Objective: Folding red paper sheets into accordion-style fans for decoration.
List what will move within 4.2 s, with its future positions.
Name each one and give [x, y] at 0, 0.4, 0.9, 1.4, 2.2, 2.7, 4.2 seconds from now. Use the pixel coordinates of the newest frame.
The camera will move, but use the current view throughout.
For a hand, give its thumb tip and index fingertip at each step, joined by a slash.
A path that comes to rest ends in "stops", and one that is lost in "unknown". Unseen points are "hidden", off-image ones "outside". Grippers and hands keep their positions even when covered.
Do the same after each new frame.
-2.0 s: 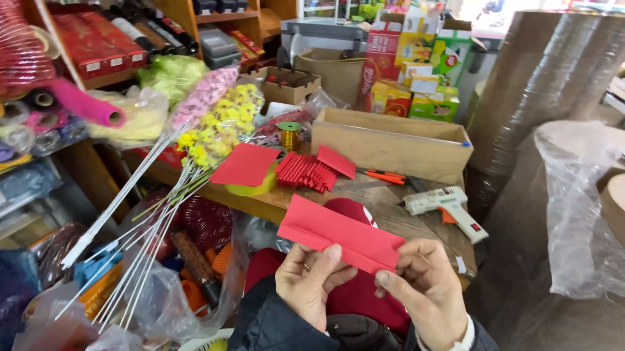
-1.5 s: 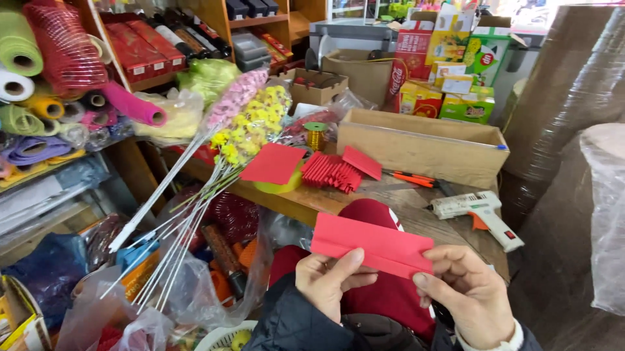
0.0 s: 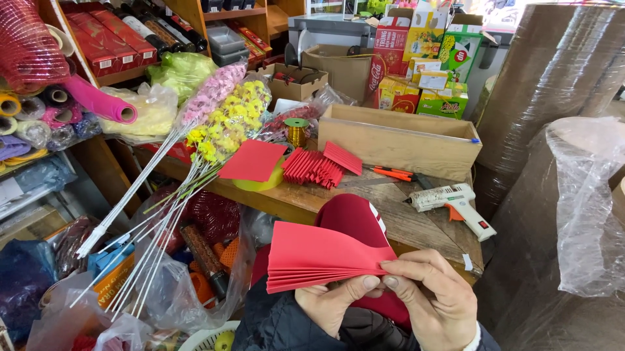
red accordion-folded paper: [327, 257] [334, 252] [334, 252] [346, 258] [367, 264] [377, 273] [366, 258]
left hand: [373, 277]/[374, 262] [361, 272]/[359, 254] [365, 276]/[365, 263] [361, 274]/[362, 262] [366, 276]/[367, 267] [377, 278]/[364, 269] [359, 201]/[354, 203]
right hand: [389, 279]/[386, 264] [393, 271]/[389, 257] [384, 279]/[384, 266] [381, 279]/[384, 261] [380, 285]/[385, 263] [385, 286]/[384, 271] [385, 301]/[400, 306]

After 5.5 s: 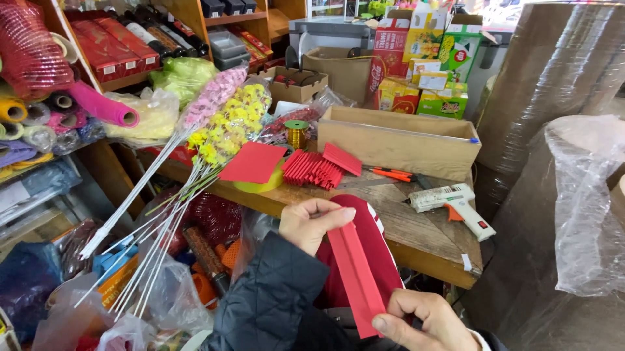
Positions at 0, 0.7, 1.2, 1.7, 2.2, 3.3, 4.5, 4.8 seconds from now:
red accordion-folded paper: [355, 277] [365, 245] [350, 242] [371, 261] [382, 275] [363, 268] [351, 253] [355, 251]
left hand: [352, 213]/[345, 211] [379, 250]/[378, 235] [373, 249]/[374, 243] [354, 265]/[360, 255] [369, 280]/[367, 270] [346, 267]/[343, 214] [380, 271]/[379, 261] [386, 274]/[377, 259]
right hand: [375, 319]/[403, 331] [396, 283]/[396, 299] [397, 270]/[400, 264] [419, 275]/[415, 277] [410, 288]/[412, 283] [407, 297]/[407, 278] [392, 290]/[383, 282] [391, 287]/[379, 283]

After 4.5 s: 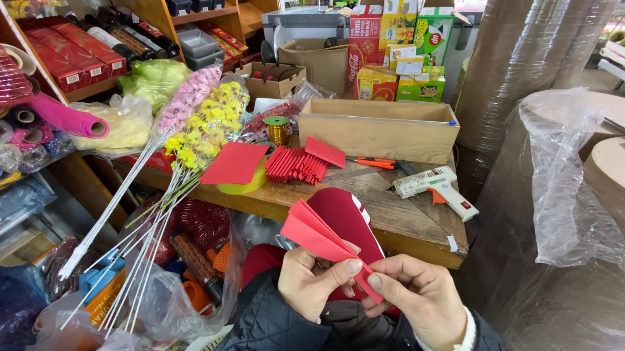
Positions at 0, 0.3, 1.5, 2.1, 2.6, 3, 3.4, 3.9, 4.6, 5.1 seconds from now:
red accordion-folded paper: [330, 248] [335, 246] [341, 266] [337, 267] [343, 286] [340, 271] [335, 245] [354, 247] stops
left hand: [358, 263]/[358, 253] [366, 266]/[357, 251] [314, 227]/[323, 218] [312, 215]/[325, 227] [344, 228]/[344, 247] [327, 207]/[336, 229] [291, 197]/[314, 218] [334, 258]/[329, 214] [333, 252]/[330, 242] [340, 250]/[337, 250]
right hand: [373, 280]/[365, 273] [372, 277]/[361, 274] [375, 291]/[364, 290] [369, 293]/[359, 292] [336, 296]/[360, 307] [354, 325]/[356, 333] [381, 275]/[368, 271] [407, 242]/[396, 235] [381, 257]/[378, 234] [383, 252]/[381, 247]

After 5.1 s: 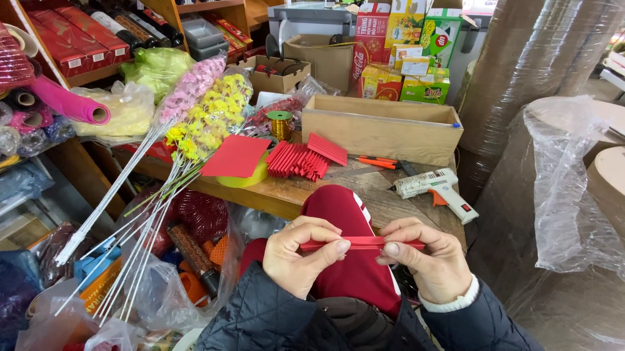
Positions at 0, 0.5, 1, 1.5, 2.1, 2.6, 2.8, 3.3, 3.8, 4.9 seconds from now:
red accordion-folded paper: [361, 243] [361, 244] [362, 243] [362, 249] [380, 224] [384, 238] [381, 242] [391, 255] [405, 236] [383, 242]
left hand: [346, 245]/[343, 245] [345, 243]/[336, 249] [331, 242]/[325, 235] [325, 261]/[327, 222] [352, 253]/[344, 243] [351, 259]/[344, 252] [348, 266]/[342, 249] [348, 267]/[336, 258] [356, 273]/[351, 258] [335, 262]/[339, 263]
right hand: [388, 249]/[386, 244] [380, 246]/[390, 244] [398, 247]/[407, 208] [416, 236]/[420, 189] [357, 245]/[349, 239] [414, 208]/[402, 210] [420, 216]/[414, 208] [439, 241]/[435, 229] [383, 284]/[372, 235] [409, 236]/[392, 192]

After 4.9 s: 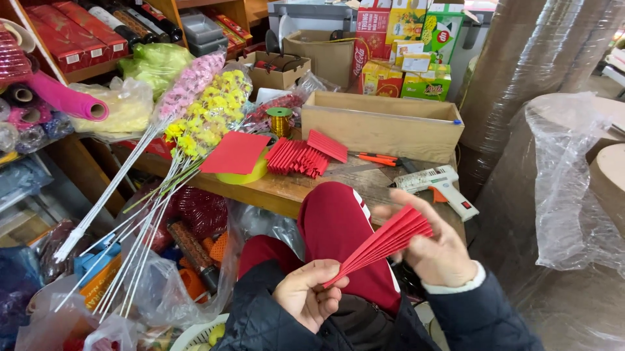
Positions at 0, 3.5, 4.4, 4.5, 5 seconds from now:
red accordion-folded paper: [383, 244] [333, 143] stops
flat red paper sheet: [235, 152] [333, 127] [348, 167] [347, 166] [346, 162]
left hand: [334, 264]/[338, 265] [282, 189]/[281, 188] [342, 222]/[340, 224] [341, 216]/[340, 220] [361, 236]/[347, 200]
right hand: [410, 241]/[393, 195] [386, 195]/[383, 184] [359, 201]/[359, 196] [358, 203]/[356, 202] [357, 206]/[357, 208]

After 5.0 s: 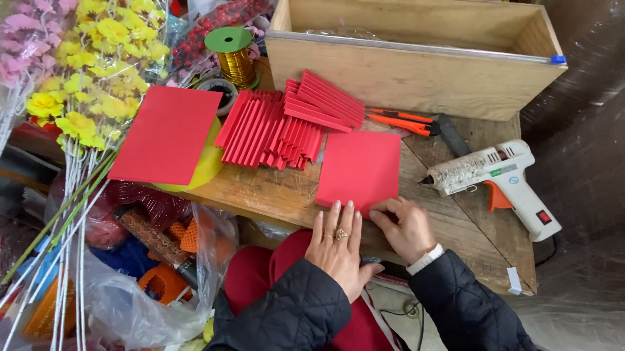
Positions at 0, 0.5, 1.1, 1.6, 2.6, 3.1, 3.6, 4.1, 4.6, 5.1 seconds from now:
flat red paper sheet: [359, 173] [361, 175] [361, 174] [361, 176] [360, 176] [360, 178] [362, 178] [363, 176] [364, 177] [351, 195]
left hand: [381, 266]/[359, 212] [384, 271]/[361, 210] [375, 284]/[362, 211] [374, 285]/[362, 210] [373, 279]/[359, 211] [370, 287]/[361, 212] [363, 282]/[375, 214] [351, 260]/[316, 200] [341, 253]/[310, 224] [342, 244]/[344, 249]
right hand: [373, 214]/[372, 213] [382, 246]/[379, 221] [379, 260]/[375, 223] [380, 262]/[374, 224] [364, 244]/[369, 215] [396, 249]/[397, 222] [399, 248]/[399, 223] [399, 248]/[401, 222] [366, 237]/[371, 213] [362, 259]/[363, 239]

